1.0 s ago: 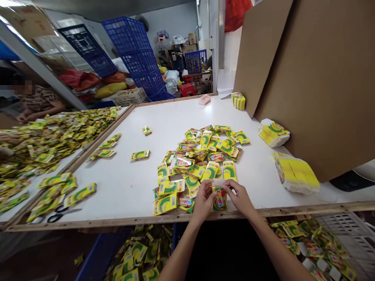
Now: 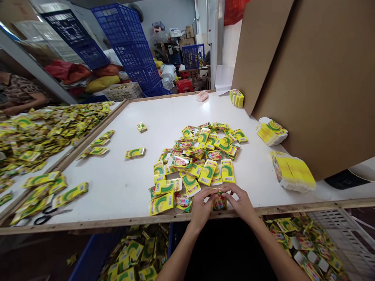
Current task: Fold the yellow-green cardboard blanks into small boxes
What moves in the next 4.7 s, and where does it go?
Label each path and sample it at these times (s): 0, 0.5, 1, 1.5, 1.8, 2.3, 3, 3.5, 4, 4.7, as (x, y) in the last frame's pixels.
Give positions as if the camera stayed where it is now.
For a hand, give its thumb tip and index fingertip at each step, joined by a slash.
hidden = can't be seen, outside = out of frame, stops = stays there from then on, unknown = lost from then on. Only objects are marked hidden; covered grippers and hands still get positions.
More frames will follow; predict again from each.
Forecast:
yellow-green cardboard box: (162, 204) (163, 204) (195, 206) (216, 196) (222, 199) (224, 199) (224, 200) (162, 223) hidden hidden
yellow-green cardboard box: (207, 173) (207, 173) (207, 173) (207, 173) (207, 173) (207, 173) (207, 173) (207, 172) (208, 178) (217, 198)
left hand: (218, 195)/(220, 193) (161, 216)/(157, 203) (187, 206)/(196, 201) (212, 196)/(207, 185) (223, 196)/(226, 193) (222, 195)/(223, 192) (223, 196)/(225, 192) (163, 215)/(163, 205) (214, 185)/(207, 175) (214, 194)/(210, 185)
right hand: (224, 193)/(221, 193) (191, 201)/(190, 204) (194, 210)/(187, 196) (221, 198)/(221, 187) (227, 194)/(223, 192) (227, 195)/(224, 192) (229, 195)/(225, 194) (211, 174)/(215, 168) (211, 186)/(210, 178) (221, 193)/(217, 189)

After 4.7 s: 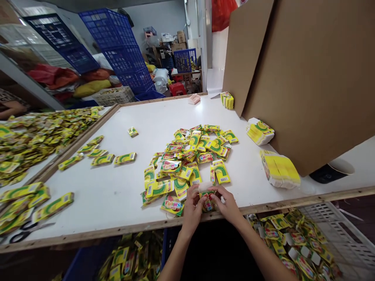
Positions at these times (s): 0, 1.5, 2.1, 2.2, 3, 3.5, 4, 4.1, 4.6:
yellow-green cardboard box: (207, 201) (144, 235) hidden hidden hidden hidden hidden hidden hidden
yellow-green cardboard box: (213, 175) (210, 179) (209, 199) (209, 201) (218, 200) (214, 200) hidden hidden hidden
yellow-green cardboard box: (221, 173) (221, 173) (221, 173) (221, 173) (221, 173) (221, 173) (218, 172) (215, 177) (215, 197)
left hand: (205, 197)/(202, 188) (147, 217)/(144, 209) (204, 195)/(200, 185) (207, 197)/(204, 185) (211, 191)/(212, 188) (212, 194)/(213, 190) (140, 230)/(138, 223) (161, 221)/(159, 213) (213, 196)/(209, 184)
right hand: (212, 196)/(208, 192) (211, 186)/(211, 179) (217, 192)/(215, 185) (215, 191)/(212, 185) (215, 190)/(212, 188) (217, 191)/(215, 190) (216, 180)/(221, 171) (218, 184)/(219, 177) (220, 193)/(219, 184)

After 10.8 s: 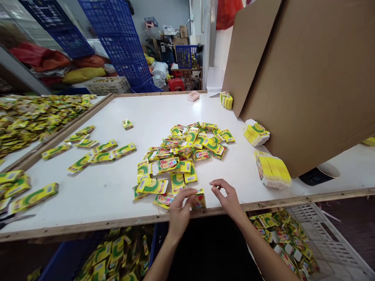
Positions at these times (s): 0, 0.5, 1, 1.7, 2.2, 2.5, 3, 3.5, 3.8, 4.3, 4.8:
yellow-green cardboard box: (168, 165) (168, 165) (197, 187) (202, 195) (201, 198) (203, 197) (200, 200) hidden hidden hidden hidden
yellow-green cardboard box: (183, 166) (183, 166) (183, 166) (183, 166) (183, 166) (183, 166) (183, 166) (179, 167) (185, 182) (200, 196) (198, 198)
left hand: (193, 194)/(196, 192) (117, 242)/(112, 245) (195, 188)/(184, 181) (202, 194)/(202, 188) (199, 190)/(200, 186) (201, 188)/(201, 185) (194, 196)/(195, 191) unknown
right hand: (213, 187)/(210, 186) (173, 176)/(172, 158) (195, 195)/(203, 179) (207, 187)/(203, 188) (205, 190)/(202, 188) (205, 186)/(203, 187) (207, 191)/(203, 189) (181, 174)/(181, 166) (187, 185)/(184, 182) (204, 191)/(201, 187) (201, 190)/(198, 188)

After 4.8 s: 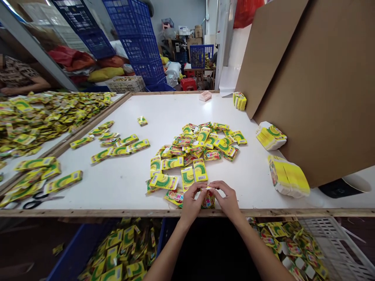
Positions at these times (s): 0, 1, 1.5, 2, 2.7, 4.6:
left hand: (207, 190)/(208, 187) (207, 188)/(208, 186) (206, 191)/(208, 188) (207, 192)/(207, 184) (206, 190)/(205, 181) (113, 224)/(118, 219)

